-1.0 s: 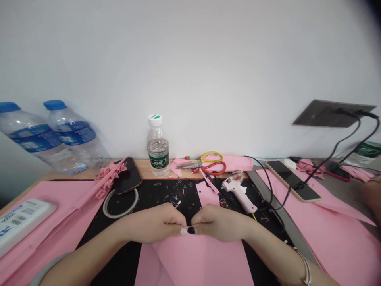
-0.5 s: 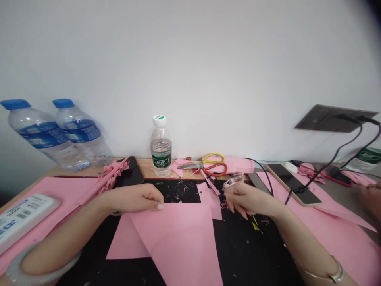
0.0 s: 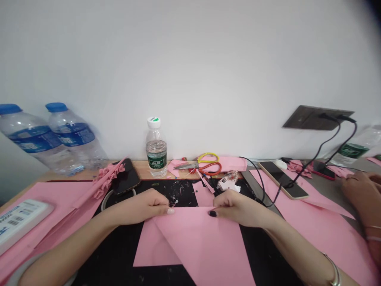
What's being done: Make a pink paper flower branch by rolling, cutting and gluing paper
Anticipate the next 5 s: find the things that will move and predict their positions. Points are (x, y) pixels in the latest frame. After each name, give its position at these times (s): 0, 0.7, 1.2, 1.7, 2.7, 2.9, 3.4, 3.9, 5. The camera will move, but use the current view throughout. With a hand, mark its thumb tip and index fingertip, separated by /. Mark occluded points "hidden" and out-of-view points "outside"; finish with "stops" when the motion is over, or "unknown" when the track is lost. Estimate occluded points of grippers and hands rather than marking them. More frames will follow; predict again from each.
folded pink paper sheet: (199, 241) (197, 246) (203, 239) (193, 223) (194, 222) (180, 232) (178, 240) stops
scissors with yellow and red handles: (200, 165) (200, 165) (200, 165) (200, 165) (200, 165) (200, 165) (198, 165) (202, 167) (219, 209)
left hand: (174, 211)/(153, 211) (164, 213)/(141, 222) (153, 206)/(155, 196) (158, 208)/(162, 212) (149, 195)/(160, 185) (163, 211)/(177, 194) (191, 261)/(203, 229) (188, 229)/(193, 208) (187, 228)/(189, 199)
right hand: (211, 212)/(231, 212) (212, 219)/(231, 222) (217, 209)/(232, 218) (222, 193)/(207, 200) (212, 206)/(220, 209) (205, 225)/(212, 226) (205, 161)/(207, 157) (208, 155)/(211, 152) (197, 200)/(198, 193)

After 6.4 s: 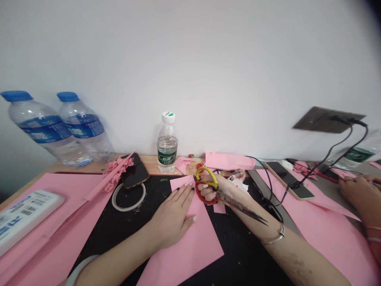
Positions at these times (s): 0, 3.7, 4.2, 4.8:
scissors with yellow and red handles: (218, 194) (210, 183) (212, 187) (224, 207)
right hand: (193, 176)/(186, 177) (192, 163)/(186, 166) (193, 167)/(188, 172) (203, 188)/(212, 188)

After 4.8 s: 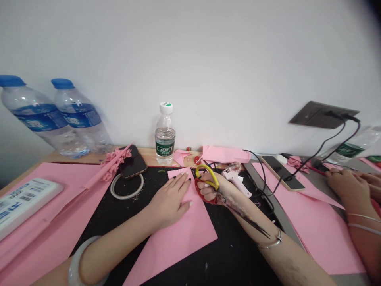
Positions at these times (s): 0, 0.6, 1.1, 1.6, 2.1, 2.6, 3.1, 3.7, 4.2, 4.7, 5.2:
folded pink paper sheet: (182, 226) (182, 226) (182, 226) (182, 226) (182, 226) (182, 226) (182, 226) (182, 226) (179, 221) (191, 210) (208, 199)
scissors with yellow and red handles: (218, 195) (221, 184) (217, 182) (226, 194) (227, 198) (241, 218) (259, 242) (226, 174) (202, 166) stops
left hand: (190, 201)/(191, 181) (190, 200)/(192, 180) (190, 201)/(190, 178) (189, 201)/(193, 180) (196, 217)/(195, 184) (195, 216)/(194, 184) (195, 217)/(194, 183) (191, 201)/(193, 175) (183, 191)/(186, 165) (168, 183)/(159, 157) (176, 176)/(178, 168)
right hand: (199, 178)/(208, 179) (200, 179)/(199, 173) (192, 177)/(195, 177) (202, 202)/(202, 198) (203, 207)/(198, 203) (215, 228)/(208, 224) (232, 255)/(225, 249) (215, 154)/(214, 151) (193, 151)/(194, 147) (225, 179)/(216, 216) (220, 178)/(215, 182)

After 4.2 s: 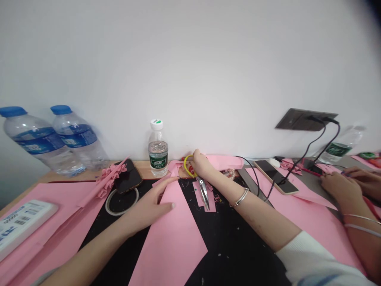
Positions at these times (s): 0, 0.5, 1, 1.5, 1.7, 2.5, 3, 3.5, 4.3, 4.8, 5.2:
folded pink paper sheet: (171, 234) (181, 222) (198, 209) (196, 209) (197, 208) (199, 216) (195, 228) (194, 234) (187, 246) (194, 243) (191, 238)
left hand: (176, 203)/(179, 176) (160, 196)/(151, 171) (168, 188)/(171, 180) (168, 189)/(169, 195) (169, 192)/(168, 201) (168, 205)/(167, 214) (157, 205)/(159, 209) (166, 216)/(163, 208) (180, 220)/(171, 224) (184, 221)/(173, 224) (176, 211)/(161, 218)
right hand: (187, 161)/(188, 156) (214, 188)/(208, 227) (211, 187)/(207, 191) (212, 191)/(206, 188) (211, 193)/(204, 188) (213, 199)/(207, 201) (225, 198)/(219, 203) (212, 209)/(212, 209) (201, 217)/(205, 224) (195, 214)/(205, 217) (207, 207)/(223, 209)

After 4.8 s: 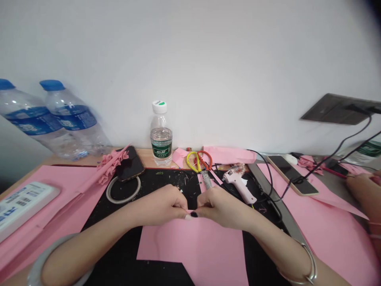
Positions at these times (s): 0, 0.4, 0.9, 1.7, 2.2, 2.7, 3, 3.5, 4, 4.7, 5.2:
folded pink paper sheet: (196, 243) (194, 237) (194, 232) (192, 227) (189, 217) (200, 209) (198, 207) (200, 207) (198, 209) (197, 213) (201, 221)
left hand: (186, 217)/(174, 219) (178, 206)/(163, 211) (164, 195)/(154, 202) (160, 188)/(142, 195) (151, 176)/(139, 189) (148, 175)/(164, 185) (162, 186)/(165, 178) (163, 187)/(166, 181) (168, 203)/(169, 185) (168, 204)/(168, 189) (167, 205)/(164, 202)
right hand: (199, 211)/(210, 216) (212, 204)/(231, 208) (220, 199)/(231, 209) (225, 191)/(234, 205) (223, 203)/(217, 184) (223, 188)/(219, 189) (221, 191)/(219, 192) (224, 188)/(221, 188) (216, 199)/(215, 184) (214, 208)/(211, 189) (218, 212)/(215, 202)

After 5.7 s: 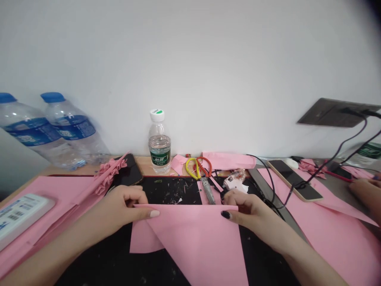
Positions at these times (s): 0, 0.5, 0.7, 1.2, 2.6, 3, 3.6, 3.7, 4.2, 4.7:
folded pink paper sheet: (196, 237) (186, 248) (186, 252) (194, 254) (205, 246) (200, 235) (192, 223) (192, 223) (192, 219) (190, 214)
left hand: (156, 212)/(137, 218) (174, 226)/(155, 226) (180, 229)/(161, 221) (183, 222)/(164, 225) (158, 212)/(147, 234) (157, 219)/(162, 215) (158, 208)/(159, 193) (156, 207)/(159, 189) (160, 222)/(165, 203) (158, 217)/(160, 200)
right hand: (223, 210)/(235, 220) (210, 208)/(221, 214) (203, 221)/(207, 226) (199, 220)/(218, 225) unknown

